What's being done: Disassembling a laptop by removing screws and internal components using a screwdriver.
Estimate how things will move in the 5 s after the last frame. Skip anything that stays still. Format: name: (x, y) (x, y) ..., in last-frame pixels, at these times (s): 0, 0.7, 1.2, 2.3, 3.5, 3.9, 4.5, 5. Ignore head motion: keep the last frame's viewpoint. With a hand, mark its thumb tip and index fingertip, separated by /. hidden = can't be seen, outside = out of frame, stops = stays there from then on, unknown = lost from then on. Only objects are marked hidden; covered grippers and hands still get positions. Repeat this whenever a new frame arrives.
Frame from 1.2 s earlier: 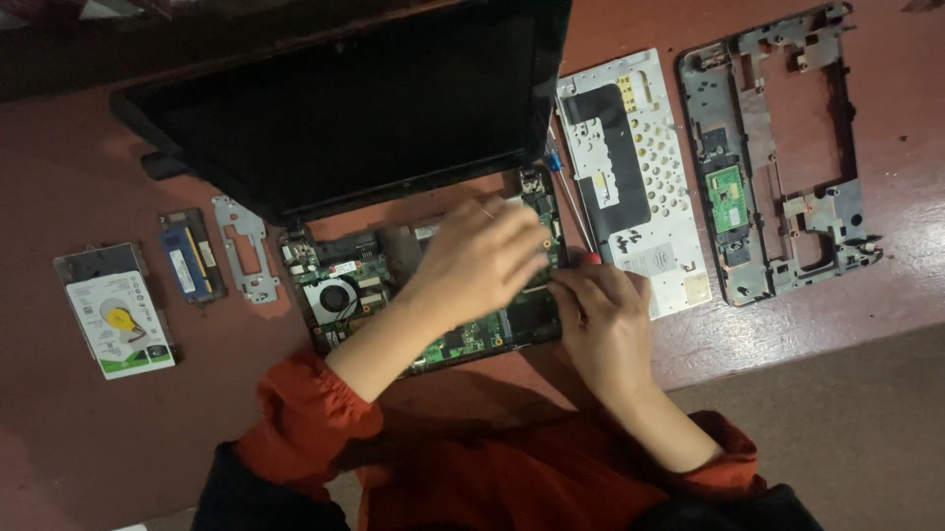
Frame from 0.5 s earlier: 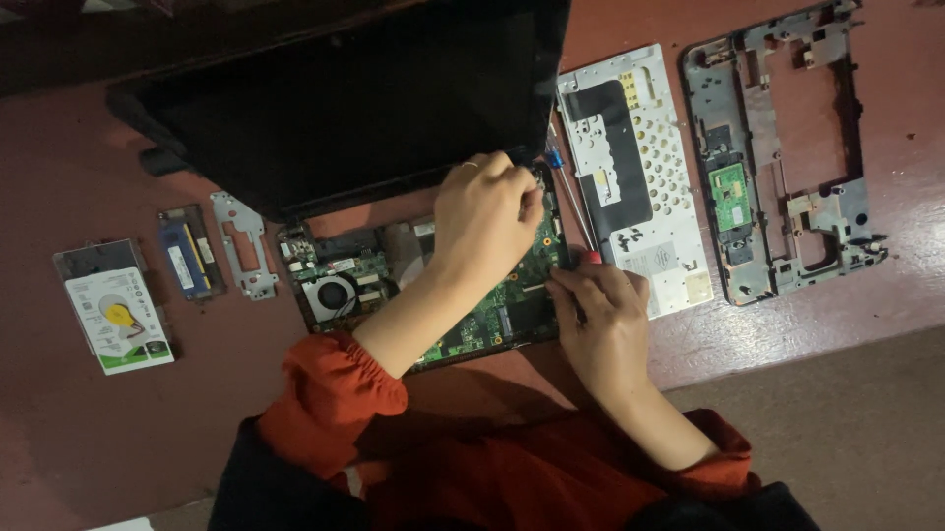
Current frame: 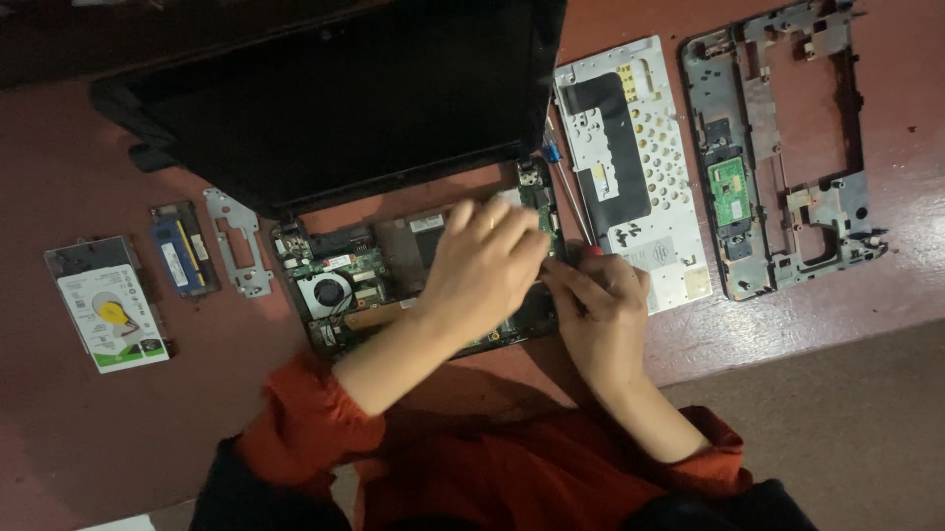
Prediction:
left hand: (540, 245)/(541, 245) (520, 292)/(524, 276) (516, 295)/(525, 271) (516, 305)/(547, 265) (499, 314)/(539, 268) (502, 312)/(532, 259) (530, 337)/(531, 326) (523, 239)/(524, 237)
right hand: (549, 277)/(554, 263) (538, 303)/(546, 273) (576, 307)/(583, 261) (583, 321)/(578, 262) (554, 301)/(564, 270) (558, 302)/(563, 274) (543, 258)/(545, 248) (548, 286)/(538, 278)

